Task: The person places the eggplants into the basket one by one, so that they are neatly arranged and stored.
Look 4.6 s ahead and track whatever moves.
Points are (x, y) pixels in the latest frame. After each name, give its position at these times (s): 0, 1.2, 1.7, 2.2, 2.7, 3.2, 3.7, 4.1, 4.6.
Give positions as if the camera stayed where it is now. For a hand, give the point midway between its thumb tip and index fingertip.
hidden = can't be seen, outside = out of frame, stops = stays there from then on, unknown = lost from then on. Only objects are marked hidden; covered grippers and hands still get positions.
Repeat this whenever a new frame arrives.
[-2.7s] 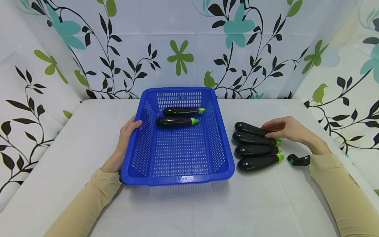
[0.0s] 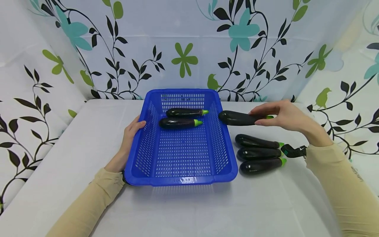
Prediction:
dark purple eggplant: (241, 119) (209, 120) (200, 119) (183, 110) (170, 106) (170, 113) (170, 121) (171, 123) (172, 126)
right hand: (251, 118) (220, 120) (210, 118) (195, 107) (180, 104) (178, 111) (177, 117) (178, 120) (179, 124)

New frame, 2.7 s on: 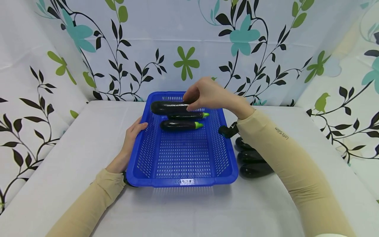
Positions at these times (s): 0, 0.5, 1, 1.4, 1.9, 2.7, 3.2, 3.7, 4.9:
dark purple eggplant: (172, 108) (171, 115) (172, 123) (172, 125) (173, 128) (176, 133) stops
right hand: (182, 106) (179, 113) (178, 119) (179, 122) (180, 126) (183, 131) (183, 131) (181, 129) (178, 122)

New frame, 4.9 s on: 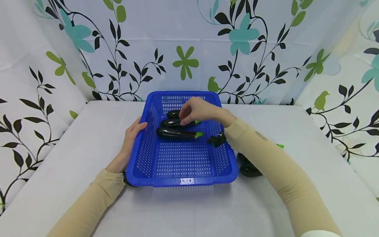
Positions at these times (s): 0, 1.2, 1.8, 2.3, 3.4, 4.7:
right hand: (178, 122) (210, 113) (221, 118) (236, 127) (261, 142) (257, 144)

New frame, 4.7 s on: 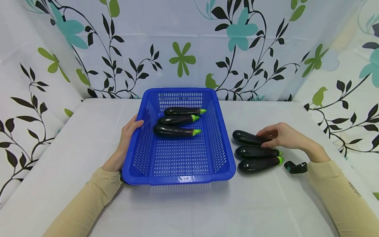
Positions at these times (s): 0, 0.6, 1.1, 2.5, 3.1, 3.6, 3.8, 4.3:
dark purple eggplant: (252, 139) (252, 139) (252, 138) (253, 134) (253, 131) (247, 121) (240, 120) (234, 120)
right hand: (255, 141) (255, 141) (255, 141) (257, 137) (257, 133) (254, 125) (246, 122) (239, 122)

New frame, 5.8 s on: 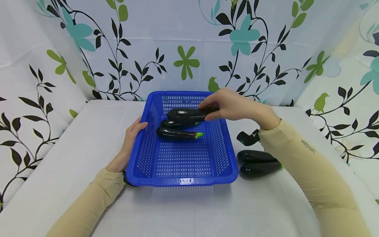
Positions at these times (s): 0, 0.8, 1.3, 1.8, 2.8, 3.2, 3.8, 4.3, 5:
dark purple eggplant: (189, 115) (173, 126) (172, 136) (175, 141) stops
right hand: (199, 116) (177, 126) (177, 135) (181, 140) (179, 140) (176, 133) (193, 119) (221, 118) (249, 138)

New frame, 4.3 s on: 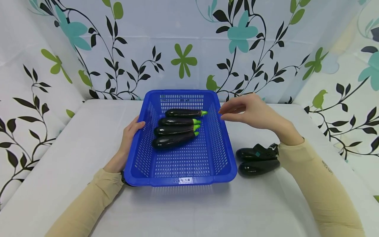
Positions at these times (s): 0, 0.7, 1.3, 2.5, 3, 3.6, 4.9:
right hand: (219, 117) (247, 137) (257, 147) (253, 151) (252, 152) (252, 151) (256, 147)

